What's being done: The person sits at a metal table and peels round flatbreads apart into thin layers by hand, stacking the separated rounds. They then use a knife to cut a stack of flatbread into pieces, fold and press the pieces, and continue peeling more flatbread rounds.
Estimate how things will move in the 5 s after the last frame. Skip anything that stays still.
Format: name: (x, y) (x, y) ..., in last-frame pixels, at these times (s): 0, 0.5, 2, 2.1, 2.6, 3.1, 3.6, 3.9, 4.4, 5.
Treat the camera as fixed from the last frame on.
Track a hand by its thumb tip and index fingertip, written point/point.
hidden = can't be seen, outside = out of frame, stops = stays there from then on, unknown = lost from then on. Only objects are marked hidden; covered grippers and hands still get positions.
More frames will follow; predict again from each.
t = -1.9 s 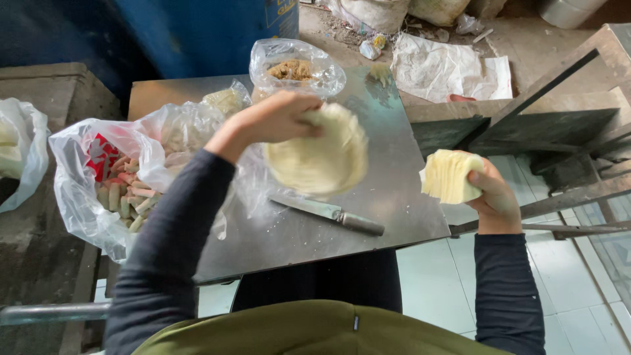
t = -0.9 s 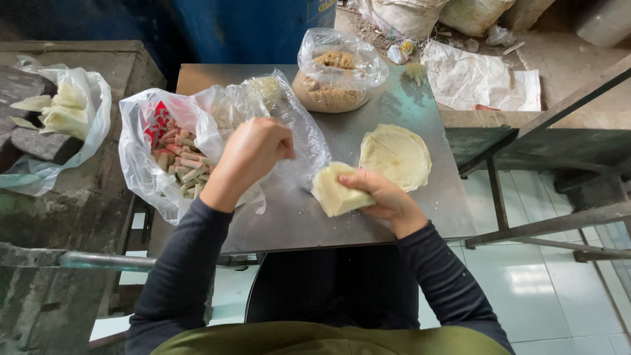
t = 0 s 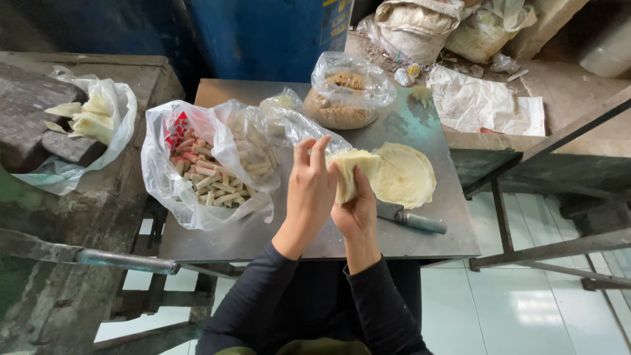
stack of round flatbreads: (402, 176) (402, 176) (402, 176) (402, 176) (402, 176) (402, 176) (400, 172) (393, 151) (275, 186) (280, 177)
bunch of cut flatbread pieces: (352, 171) (342, 175) (299, 129) (299, 129) (294, 118) (287, 113) (290, 119) stops
small clear plastic bag: (301, 126) (292, 122) (312, 143) (311, 141) (296, 130) (279, 109) (293, 109) stops
metal-handled knife: (402, 215) (402, 215) (402, 215) (402, 215) (402, 215) (402, 215) (402, 215) (402, 215) (390, 204) (365, 185)
left hand: (332, 163)/(331, 142) (338, 147)/(335, 143) (303, 173)/(301, 180) (310, 161)/(312, 169) (298, 141)/(297, 137) (280, 150)/(281, 149) (378, 174)/(361, 163) (367, 152)/(360, 145) (212, 195)/(253, 162) (231, 189)/(257, 158)
right hand: (359, 168)/(351, 158) (324, 177)/(331, 164) (380, 161)/(368, 165) (396, 122)/(386, 118) (309, 138)/(312, 128) (304, 103)/(297, 108) (408, 177)/(424, 165) (406, 146)/(417, 134) (392, 218)/(396, 184) (310, 182)/(321, 168)

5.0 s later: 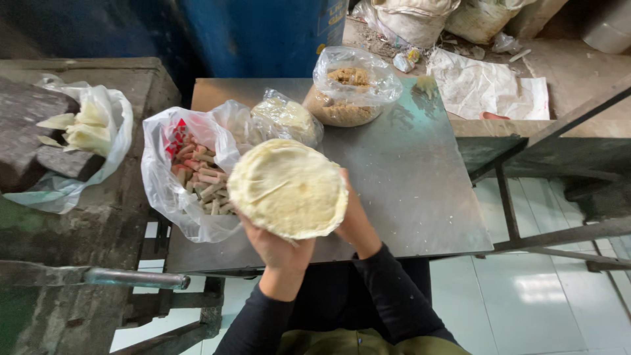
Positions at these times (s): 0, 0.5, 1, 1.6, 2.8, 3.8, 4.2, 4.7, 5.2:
stack of round flatbreads: (288, 188) (349, 178) (373, 187) (433, 154) (383, 198) (387, 195) (384, 195) (397, 216) (373, 207)
metal-handled knife: (351, 187) (318, 175) stops
thin stack of round flatbreads: hidden hidden hidden (307, 147) (275, 133) stops
left hand: (239, 203)/(263, 168) (333, 205)/(334, 173) (327, 178)/(354, 171) (293, 150)/(293, 132) (385, 232)/(377, 203) (385, 225)/(383, 210) (380, 224)/(377, 216) (390, 229)/(387, 216) (361, 217)/(377, 210)
right hand: (318, 187)/(328, 171) (363, 215)/(360, 189) (414, 194)/(399, 185) (466, 166)/(453, 148) (385, 233)/(393, 212) (397, 232)/(397, 223) (398, 228)/(398, 220) (407, 216)/(404, 217) (403, 212)/(397, 214)

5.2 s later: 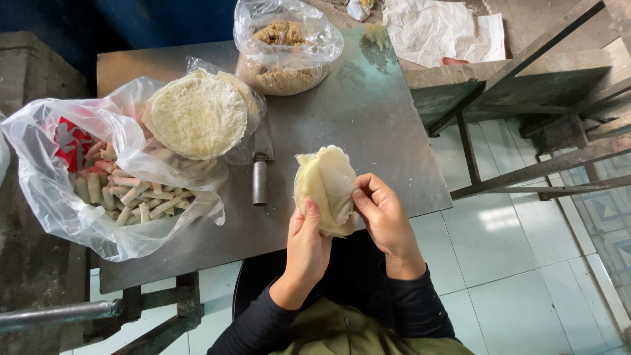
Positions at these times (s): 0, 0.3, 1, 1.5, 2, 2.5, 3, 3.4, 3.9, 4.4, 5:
stack of round flatbreads: (317, 191) (327, 192) (295, 194) (263, 189) (304, 184) (302, 187) (318, 184) (318, 194) (347, 194) (347, 202) (340, 204)
thin translucent flatbread sheet: (339, 185) (345, 195) (380, 164) (362, 143) (359, 154) stops
left hand: (308, 203)/(325, 191) (325, 210)/(339, 189) (250, 203)/(274, 180) (220, 207)/(243, 180) (248, 200)/(307, 169) (303, 208)/(307, 178) (302, 204)/(313, 184) (324, 215)/(325, 212) (355, 215)/(356, 213) (346, 220)/(347, 220) (344, 225)/(343, 221)
right hand: (354, 189)/(348, 192) (359, 182)/(345, 176) (409, 136)/(401, 137) (339, 159)/(342, 156) (314, 235)/(317, 213) (331, 207)/(324, 209) (314, 221)/(318, 200) (336, 226)/(336, 207) (372, 219)/(370, 214) (373, 220)/(363, 219) (367, 226)/(361, 226)

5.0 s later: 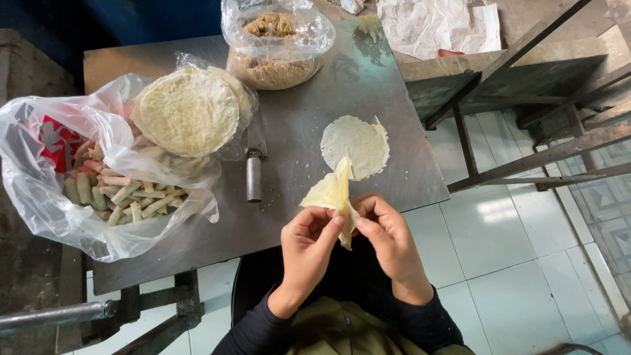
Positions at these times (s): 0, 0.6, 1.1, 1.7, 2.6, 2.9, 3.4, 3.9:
stack of round flatbreads: (334, 198) (321, 206) (300, 203) (260, 192) (275, 192) (277, 194) (288, 184) (296, 178)
thin pale flatbread sheet: hidden (344, 214) (338, 197) (395, 137) (353, 141) (353, 142) (347, 146) (347, 146)
left hand: (339, 219)/(338, 216) (316, 222)/(315, 217) (288, 209)/(305, 197) (223, 206)/(242, 181) (241, 201)/(261, 181) (245, 201)/(264, 181) (235, 204)/(294, 164) (312, 205)/(304, 175)
right hand: (362, 220)/(356, 220) (349, 200)/(343, 199) (358, 184)/(347, 179) (422, 120)/(412, 119) (355, 169)/(344, 159) (360, 172)/(346, 156) (299, 229)/(302, 214) (317, 205)/(313, 206)

